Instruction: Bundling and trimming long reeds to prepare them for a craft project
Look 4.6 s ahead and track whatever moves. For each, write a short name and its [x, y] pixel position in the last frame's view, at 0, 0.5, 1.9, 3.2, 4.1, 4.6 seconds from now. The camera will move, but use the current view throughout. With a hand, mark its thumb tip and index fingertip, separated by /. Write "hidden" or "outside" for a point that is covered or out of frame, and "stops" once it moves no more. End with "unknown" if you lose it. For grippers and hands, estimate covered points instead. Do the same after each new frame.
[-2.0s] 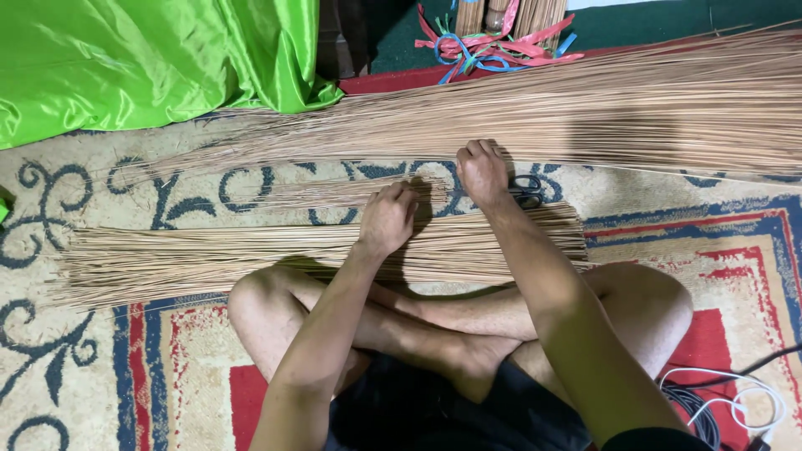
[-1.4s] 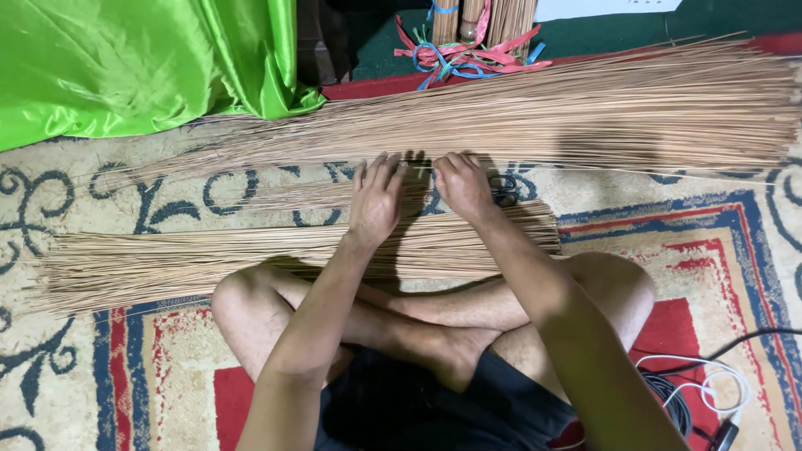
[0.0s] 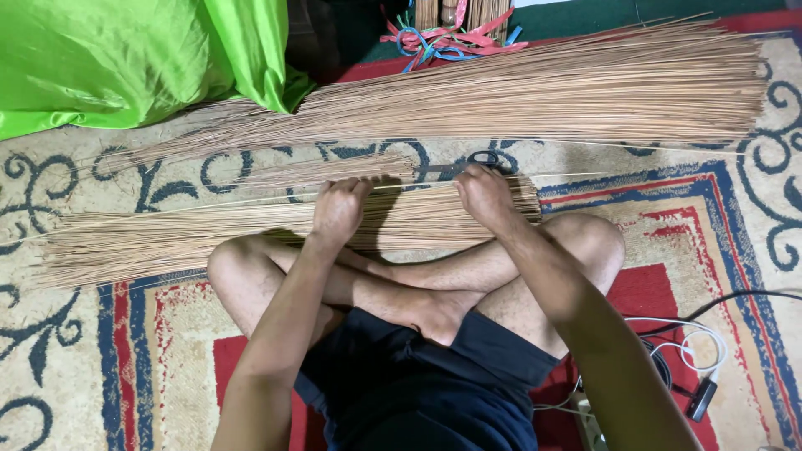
long thin reed: [370, 188] [306, 200] [338, 198] [328, 191] stops
left hand: [363, 193]/[369, 189] [364, 197]/[366, 193] [428, 197]/[436, 196] [406, 177]/[412, 179] [414, 184]/[416, 193] [408, 182]/[415, 188]
right hand: [454, 186]/[456, 184] [461, 188]/[462, 185] [519, 193]/[511, 192] [526, 149]/[533, 142] [519, 159]/[538, 145] [521, 160]/[536, 146]

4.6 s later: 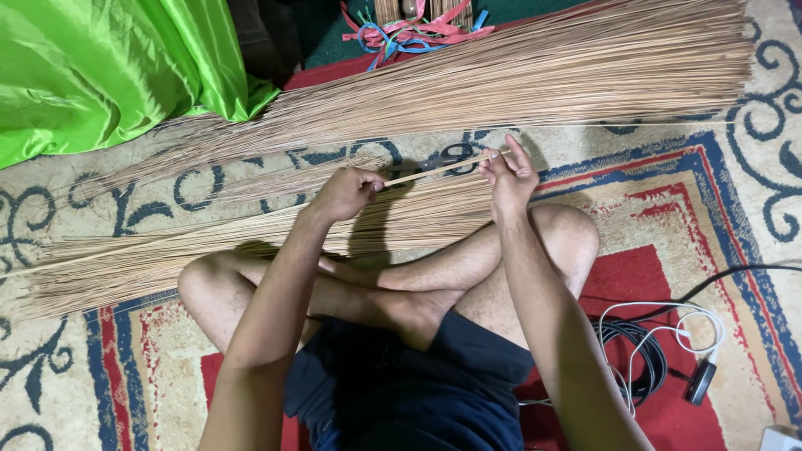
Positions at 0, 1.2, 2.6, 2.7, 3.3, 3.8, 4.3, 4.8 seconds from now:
long thin reed: [301, 207] [293, 212] [340, 205] [359, 201] [403, 197] [424, 202] [495, 190] [524, 194]
left hand: [379, 185]/[386, 190] [372, 190]/[372, 203] [371, 212]/[377, 212] [355, 214]/[362, 213] [362, 217]/[369, 213] [390, 220]/[395, 210] [367, 212]/[372, 209] [370, 216]/[378, 211]
right hand: [493, 152]/[508, 136] [503, 151]/[514, 140] [432, 200]/[431, 197] [454, 195]/[450, 190] [440, 201]/[435, 196] [412, 210]/[410, 208] [450, 202]/[446, 199] [435, 208]/[434, 209]

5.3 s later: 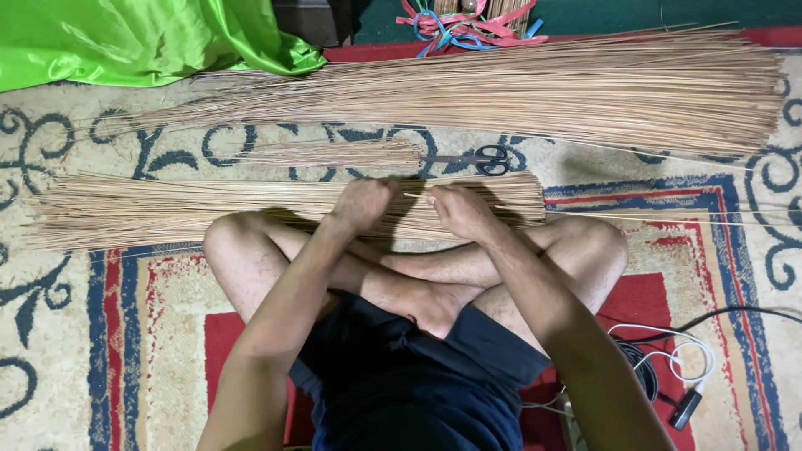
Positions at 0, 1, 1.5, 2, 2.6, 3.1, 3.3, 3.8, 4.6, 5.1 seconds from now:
black-handled scissors: [466, 159] [466, 159] [487, 148] [444, 145] [417, 146] [415, 145] [415, 146] [409, 149] [404, 143] [471, 144]
long thin reed: [564, 213] [558, 207] [531, 205] [526, 199] [511, 195] [508, 193] [508, 194] [507, 196] [501, 190] [543, 190]
left hand: [385, 202]/[393, 199] [391, 181]/[396, 171] [395, 179]/[397, 170] [397, 174]/[400, 163] [403, 172]/[409, 166] [402, 171]/[409, 163] [403, 172]/[410, 162] [403, 174]/[408, 164] [398, 173]/[403, 163] [394, 176]/[396, 165]
right hand: [434, 204]/[429, 206] [481, 162]/[484, 166] [504, 168]/[511, 161] [462, 160]/[468, 154] [436, 153]/[443, 135] [431, 154]/[440, 134] [432, 154]/[441, 134] [421, 152]/[431, 136] [419, 151]/[426, 132] [483, 158]/[490, 151]

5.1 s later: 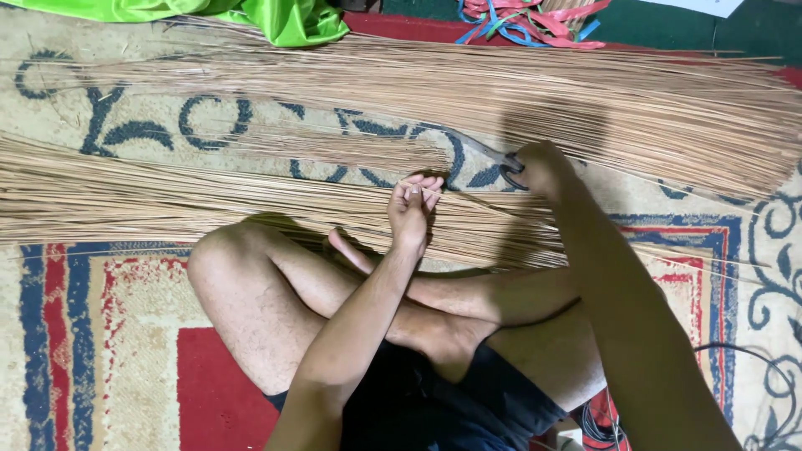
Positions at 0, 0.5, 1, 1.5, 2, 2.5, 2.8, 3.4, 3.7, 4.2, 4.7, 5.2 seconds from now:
black-handled scissors: [499, 157] [505, 176] stops
long thin reed: [589, 238] [594, 237] [562, 232] [565, 244] [493, 217] [447, 209] [395, 209] [349, 206] hidden hidden hidden hidden
left hand: [416, 188]/[421, 177] [406, 187]/[411, 177] [324, 163]/[332, 150] [440, 227]/[448, 216] [392, 218]/[389, 216] [377, 218]/[381, 211] [419, 234]/[423, 232] [396, 232]/[401, 232] [400, 229]/[398, 222] [399, 227]/[396, 223] [397, 227]/[395, 222] [404, 231]/[400, 220]
right hand: [512, 176]/[519, 168] [489, 192]/[489, 199] [505, 220]/[499, 227] [473, 232]/[468, 234] [506, 233]/[497, 233] [510, 227]/[504, 222] [484, 230]/[478, 228] [484, 232]/[487, 228] [483, 233]/[488, 230] [484, 235]/[488, 232] [482, 233]/[486, 230] [497, 221]/[502, 217]

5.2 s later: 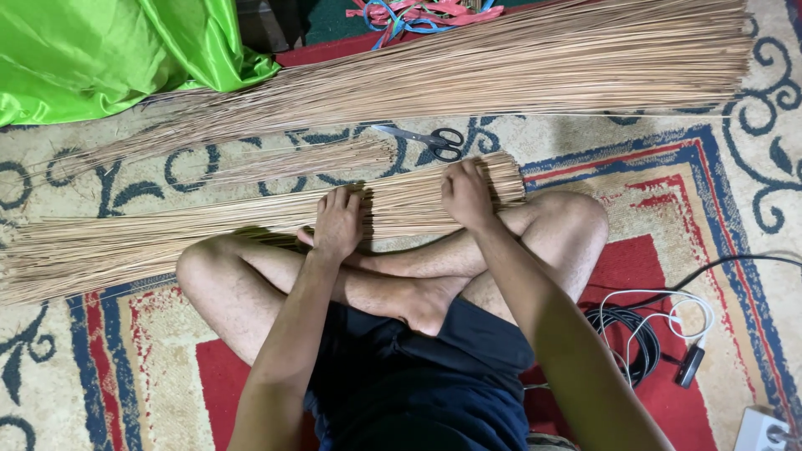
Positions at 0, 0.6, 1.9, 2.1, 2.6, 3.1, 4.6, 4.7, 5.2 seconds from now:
long thin reed: hidden hidden [416, 120] [414, 118] [397, 145] [368, 183] [321, 193] [315, 193] [293, 200]
left hand: [363, 214]/[356, 205] [375, 219]/[362, 188] [369, 178]/[369, 169] [370, 178]/[370, 170] [377, 173]/[379, 153] [347, 191]/[345, 190] [347, 193]/[344, 193] [348, 195]/[346, 193] [349, 201]/[354, 199]
right hand: [442, 183]/[445, 178] [483, 151]/[517, 153] [409, 131]/[408, 126] [407, 126]/[411, 123] [398, 160]/[398, 155] [456, 178]/[455, 176] [454, 182]/[455, 181] [452, 182]/[451, 180] [452, 188]/[448, 185]

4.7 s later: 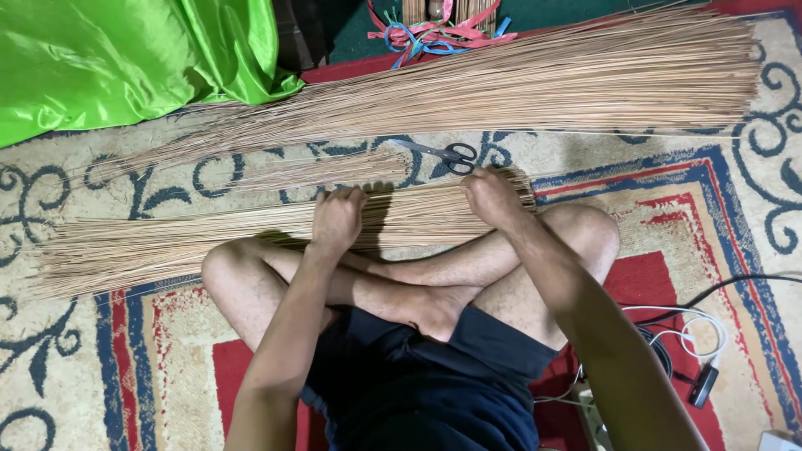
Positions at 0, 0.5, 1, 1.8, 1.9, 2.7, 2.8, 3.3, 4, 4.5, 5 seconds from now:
long thin reed: [332, 200] [311, 206] [313, 205] [322, 207] [322, 208] [320, 205] [319, 205] [308, 206] [307, 214] stops
left hand: [364, 202]/[362, 201] [364, 208]/[369, 207] [373, 203]/[378, 203] [385, 212]/[390, 211] [385, 212]/[390, 210] [382, 211]/[387, 210] [377, 209]/[383, 204] [357, 196]/[361, 197] [367, 203]/[372, 203] [371, 201]/[371, 204] [376, 209]/[382, 208]
right hand: [464, 194]/[463, 192] [464, 199]/[459, 196] [501, 182]/[496, 185] [506, 188]/[500, 183] [506, 189]/[502, 183] [504, 192]/[502, 187] [506, 190]/[502, 187] [511, 151]/[516, 145] [504, 155]/[527, 141] [511, 155]/[526, 141] [501, 162]/[529, 141]

